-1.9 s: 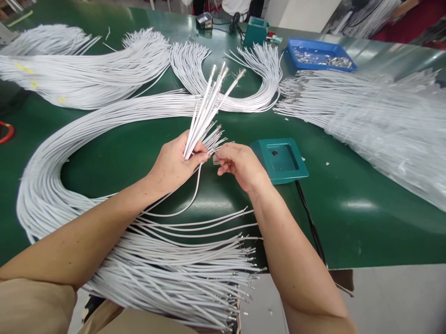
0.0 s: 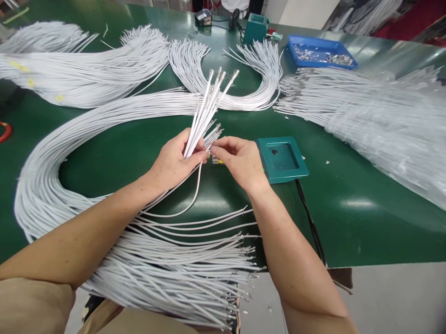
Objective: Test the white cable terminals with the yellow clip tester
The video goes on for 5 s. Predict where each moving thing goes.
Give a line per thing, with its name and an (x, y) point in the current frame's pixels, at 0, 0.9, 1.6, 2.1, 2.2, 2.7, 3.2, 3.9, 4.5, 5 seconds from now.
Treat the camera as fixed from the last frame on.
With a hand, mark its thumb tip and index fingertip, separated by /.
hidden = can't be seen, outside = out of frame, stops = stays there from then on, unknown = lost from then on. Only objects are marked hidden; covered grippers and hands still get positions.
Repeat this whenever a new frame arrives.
bunch of white cables: (197, 131) (197, 135) (203, 143) (205, 144) (205, 144) (202, 143) (205, 147) (205, 147) (200, 133) (193, 127)
single white cable: (197, 189) (194, 192) (198, 194) (199, 194) (199, 194) (199, 194) (201, 195) (201, 196) (178, 230) hidden
left hand: (208, 155)/(204, 147) (210, 158)/(214, 143) (211, 163)/(214, 149) (213, 165)/(214, 153) (213, 165)/(212, 155) (211, 163)/(213, 150) (212, 168)/(211, 155) (212, 168)/(211, 156) (209, 146)/(208, 148) (208, 146)/(204, 145)
right hand: (211, 147)/(210, 148) (213, 144)/(214, 152) (232, 158)/(227, 159) (217, 152)/(214, 156) (218, 152)/(213, 155) (217, 152)/(213, 155) (238, 157)/(232, 161) (230, 144)/(225, 146) (184, 227)/(196, 235) (202, 150)/(211, 161)

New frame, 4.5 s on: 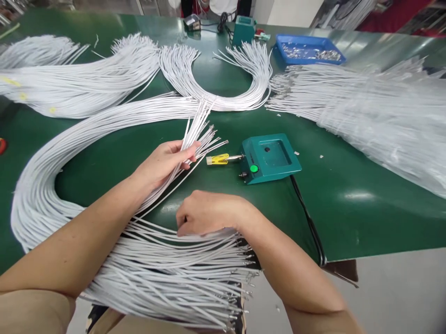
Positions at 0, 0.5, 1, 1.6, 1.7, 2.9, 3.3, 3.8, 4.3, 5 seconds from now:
bunch of white cables: (191, 135) (183, 130) (180, 130) (184, 133) (184, 133) (184, 134) (183, 133) (185, 135) stops
left hand: (201, 148)/(201, 149) (199, 148)/(196, 147) (200, 154)/(187, 146) (203, 158)/(192, 150) (203, 158)/(191, 151) (201, 157)/(193, 152) (197, 157)/(190, 151) (195, 157)/(190, 152) (196, 156)/(189, 152) (199, 159)/(195, 148)
right hand: (180, 229)/(192, 236) (194, 152)/(203, 162) (191, 154)/(197, 148) (207, 130)/(207, 142) (191, 147)/(202, 147) (201, 143)/(203, 143) (206, 149)/(206, 151) (199, 151)/(201, 149) (203, 145)/(198, 143) (199, 149)/(200, 148)

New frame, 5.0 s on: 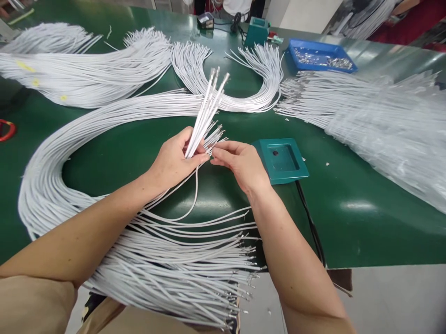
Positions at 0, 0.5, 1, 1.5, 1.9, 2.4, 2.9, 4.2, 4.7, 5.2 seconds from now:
bunch of white cables: (198, 133) (204, 141) (208, 148) (208, 150) (201, 141) (202, 139) (198, 134) (200, 137) (202, 139) (197, 135)
single white cable: (197, 192) (203, 193) (206, 195) (205, 197) (199, 202) hidden hidden hidden hidden hidden
single white cable: hidden hidden hidden hidden hidden hidden (200, 185) (207, 187) (205, 194) (204, 190)
left hand: (208, 158)/(205, 147) (213, 162)/(215, 145) (214, 167)/(215, 152) (215, 170)/(214, 157) (210, 164)/(209, 147) (212, 151)/(209, 144) (211, 153)/(204, 148) (217, 159)/(209, 153) (215, 163)/(211, 154) (213, 158)/(205, 151)
right hand: (210, 148)/(210, 147) (229, 157)/(227, 150) (234, 158)/(229, 157) (230, 149)/(227, 141) (193, 193)/(192, 197) (187, 208)/(201, 219) (204, 145)/(214, 158) (212, 142)/(216, 149) (224, 130)/(215, 146) (218, 136)/(214, 148)

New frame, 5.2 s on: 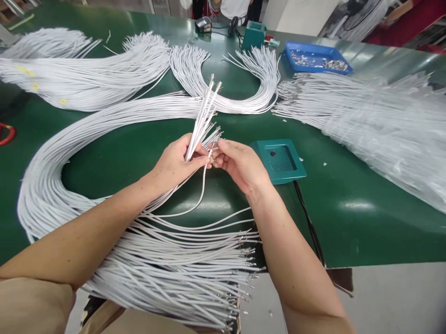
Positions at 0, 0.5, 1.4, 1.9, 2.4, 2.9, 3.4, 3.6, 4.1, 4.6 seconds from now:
bunch of white cables: (196, 137) (200, 143) (205, 150) (200, 144) (201, 140) (200, 136) (197, 138) (198, 138) (201, 140) (195, 136)
left hand: (212, 159)/(204, 152) (210, 160)/(214, 151) (213, 171)/(211, 158) (209, 170)/(209, 155) (211, 151)/(209, 152) (214, 158)/(200, 157) (214, 159)/(197, 156) (213, 159)/(197, 158) (213, 163)/(204, 158) (210, 159)/(200, 153)
right hand: (216, 138)/(213, 149) (214, 146)/(211, 154) (240, 157)/(232, 162) (202, 175)/(198, 181) (188, 175)/(199, 173) (207, 148)/(212, 155) (206, 149)/(213, 151) (211, 147)/(212, 150) (215, 137)/(213, 153) (215, 138)/(212, 149)

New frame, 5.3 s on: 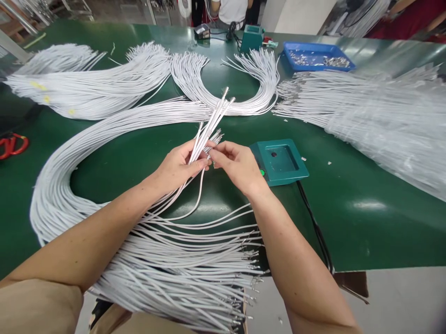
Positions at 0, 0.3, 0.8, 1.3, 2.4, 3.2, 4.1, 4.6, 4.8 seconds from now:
single white cable: hidden hidden hidden hidden (191, 185) (197, 190) stops
left hand: (211, 162)/(215, 148) (210, 163)/(214, 154) (214, 170)/(213, 158) (215, 173)/(213, 162) (212, 161)/(215, 155) (215, 160)/(200, 155) (211, 161)/(200, 158) (212, 162)/(215, 141) (212, 162)/(216, 144)
right hand: (210, 148)/(211, 156) (215, 154)/(211, 159) (239, 161)/(233, 166) (230, 153)/(228, 152) (215, 145)/(216, 149) (212, 146)/(212, 151) (217, 139)/(214, 153) (212, 147)/(210, 150) (212, 149)/(210, 152)

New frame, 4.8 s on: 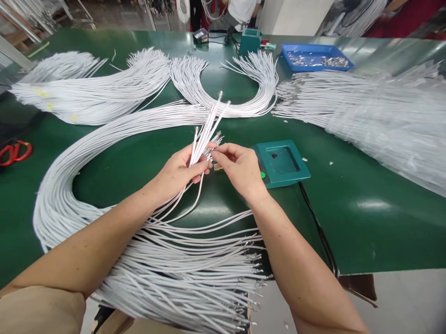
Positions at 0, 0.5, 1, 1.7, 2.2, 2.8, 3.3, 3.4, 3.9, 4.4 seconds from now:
bunch of white cables: (200, 146) (200, 150) (205, 153) (199, 149) (206, 147) (200, 146) (192, 142) stops
yellow test clip: (217, 167) (223, 167) (223, 167) (231, 166) (231, 166) hidden hidden hidden hidden hidden
single white cable: (199, 195) (203, 196) (206, 201) (198, 208) hidden hidden hidden hidden hidden hidden
left hand: (213, 165)/(216, 147) (213, 169)/(214, 154) (216, 176)/(214, 163) (209, 172)/(209, 157) (210, 161)/(213, 156) (214, 167)/(203, 164) (211, 163)/(197, 159) stops
right hand: (212, 152)/(210, 155) (234, 161)/(232, 164) (238, 162)/(233, 165) (193, 200)/(195, 202) (201, 179)/(204, 192) (212, 149)/(215, 156) (209, 147)/(212, 154) (204, 154)/(211, 156) (213, 152)/(212, 153) (214, 153)/(219, 158)

